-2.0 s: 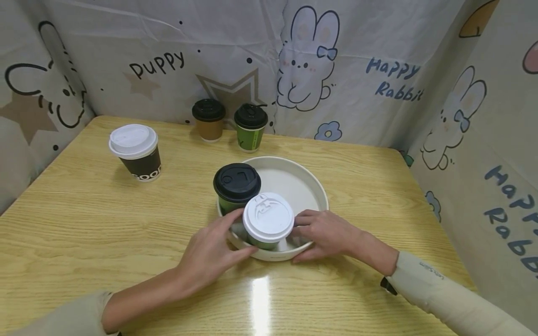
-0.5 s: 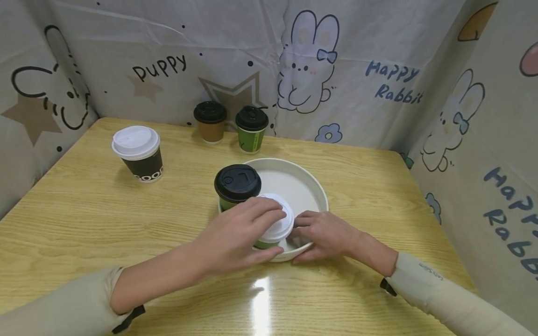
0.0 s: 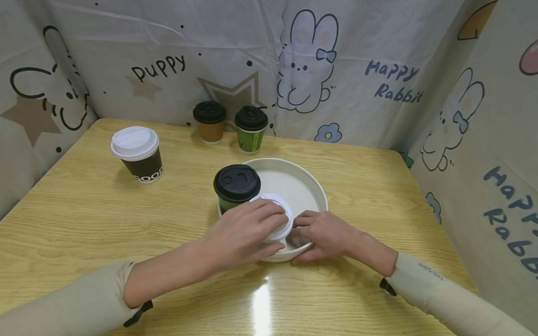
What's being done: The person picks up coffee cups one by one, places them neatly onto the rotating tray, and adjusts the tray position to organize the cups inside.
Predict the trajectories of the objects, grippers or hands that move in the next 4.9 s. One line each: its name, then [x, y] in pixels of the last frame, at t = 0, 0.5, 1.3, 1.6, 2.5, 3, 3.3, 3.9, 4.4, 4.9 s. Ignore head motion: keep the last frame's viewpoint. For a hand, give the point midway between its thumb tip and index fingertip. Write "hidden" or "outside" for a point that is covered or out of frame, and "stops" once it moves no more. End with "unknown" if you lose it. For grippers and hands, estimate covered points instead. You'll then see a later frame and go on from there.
green cup with white lid: [268, 225] [267, 224] [265, 223] [261, 221] [248, 209] [246, 207] [246, 207] [245, 207] [243, 203] [241, 199]
green cup with black lid: [237, 189] [237, 189] [237, 188] [238, 184] [243, 173] [245, 171] [245, 170] [245, 170] [248, 168] [252, 166]
left hand: [279, 231] [277, 231] [274, 228] [267, 227] [246, 217] [243, 214] [242, 214] [242, 213] [239, 210] [240, 206]
right hand: [283, 246] [283, 246] [281, 248] [277, 251] [261, 252] [261, 251] [270, 251] [287, 242] [284, 245] [279, 247]

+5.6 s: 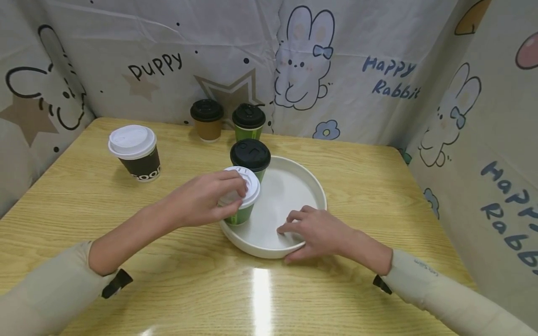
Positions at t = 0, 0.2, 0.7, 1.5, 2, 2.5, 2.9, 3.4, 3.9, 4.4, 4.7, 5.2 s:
black cup with white lid: [136, 153] [136, 153] [136, 153] [136, 153] [136, 153] [136, 153] [136, 153] [135, 153] [136, 153] [137, 154] [141, 156] [154, 168]
left hand: [238, 200] [238, 200] [238, 199] [218, 176] [156, 156] [119, 158] [123, 160] [126, 153] [131, 151] [134, 152] [138, 153] [151, 168]

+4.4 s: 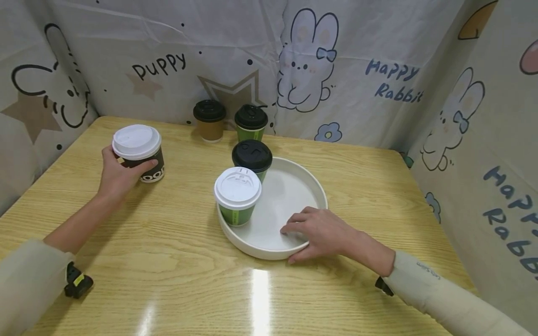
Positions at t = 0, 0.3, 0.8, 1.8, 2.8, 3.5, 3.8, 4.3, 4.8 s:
black cup with white lid: [140, 153] [144, 155] [158, 167] [224, 211] [277, 217] [278, 219] stops
left hand: [137, 151] [141, 152] [154, 167] [215, 212] [265, 217] [267, 216] [268, 219] stops

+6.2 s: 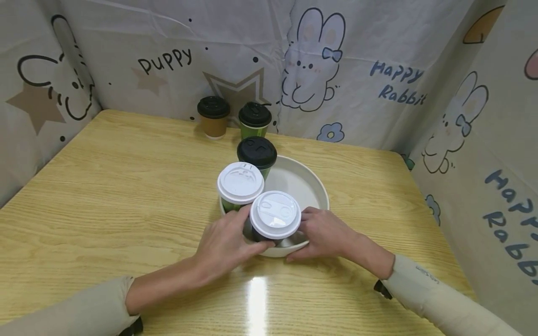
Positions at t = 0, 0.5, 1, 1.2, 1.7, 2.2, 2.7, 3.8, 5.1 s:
green cup with white lid: [240, 190] [240, 190] [240, 190] [240, 190] [240, 190] [240, 190] [240, 190] [242, 183] [246, 169]
green cup with black lid: [256, 160] [256, 160] [256, 160] [256, 160] [256, 160] [256, 160] [256, 160] [262, 160] [276, 158]
black cup with white lid: [275, 219] [275, 219] [275, 219] [275, 219] [275, 219] [276, 219] [275, 219] [270, 218] [254, 209]
left hand: [260, 222] [257, 224] [247, 223] [240, 224] [257, 221] [278, 225] [278, 225] [271, 224] [254, 214]

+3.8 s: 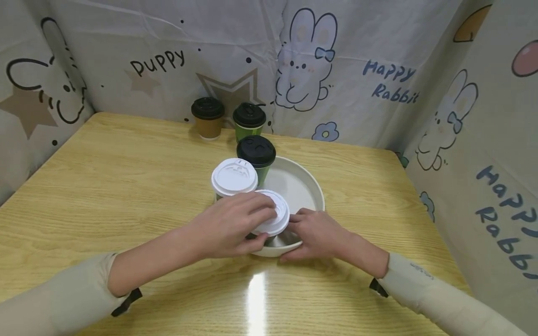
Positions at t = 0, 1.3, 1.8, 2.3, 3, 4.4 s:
green cup with white lid: [235, 184] [239, 170] [241, 168] [243, 166] [254, 160] [262, 159]
green cup with black lid: [256, 161] [270, 158] [274, 158] [277, 158] [291, 163] [298, 167]
black cup with white lid: [266, 218] [249, 209] [246, 206] [244, 204] [237, 190] [237, 182]
left hand: [266, 224] [249, 214] [245, 210] [242, 208] [236, 192] [235, 182]
right hand: [274, 240] [281, 241] [288, 236] [285, 237] [270, 243] [265, 243]

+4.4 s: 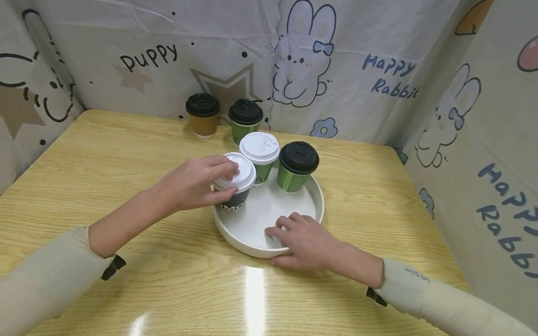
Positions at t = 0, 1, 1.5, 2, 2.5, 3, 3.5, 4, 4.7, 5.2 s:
brown cup with black lid: [203, 115] [203, 115] [203, 115] [203, 115] [203, 115] [203, 115] [205, 114] [205, 114] [193, 122] [183, 137]
left hand: [232, 182] [225, 166] [190, 123] [190, 118] [188, 116] [193, 117] [198, 117] [200, 116] [187, 122] [177, 136]

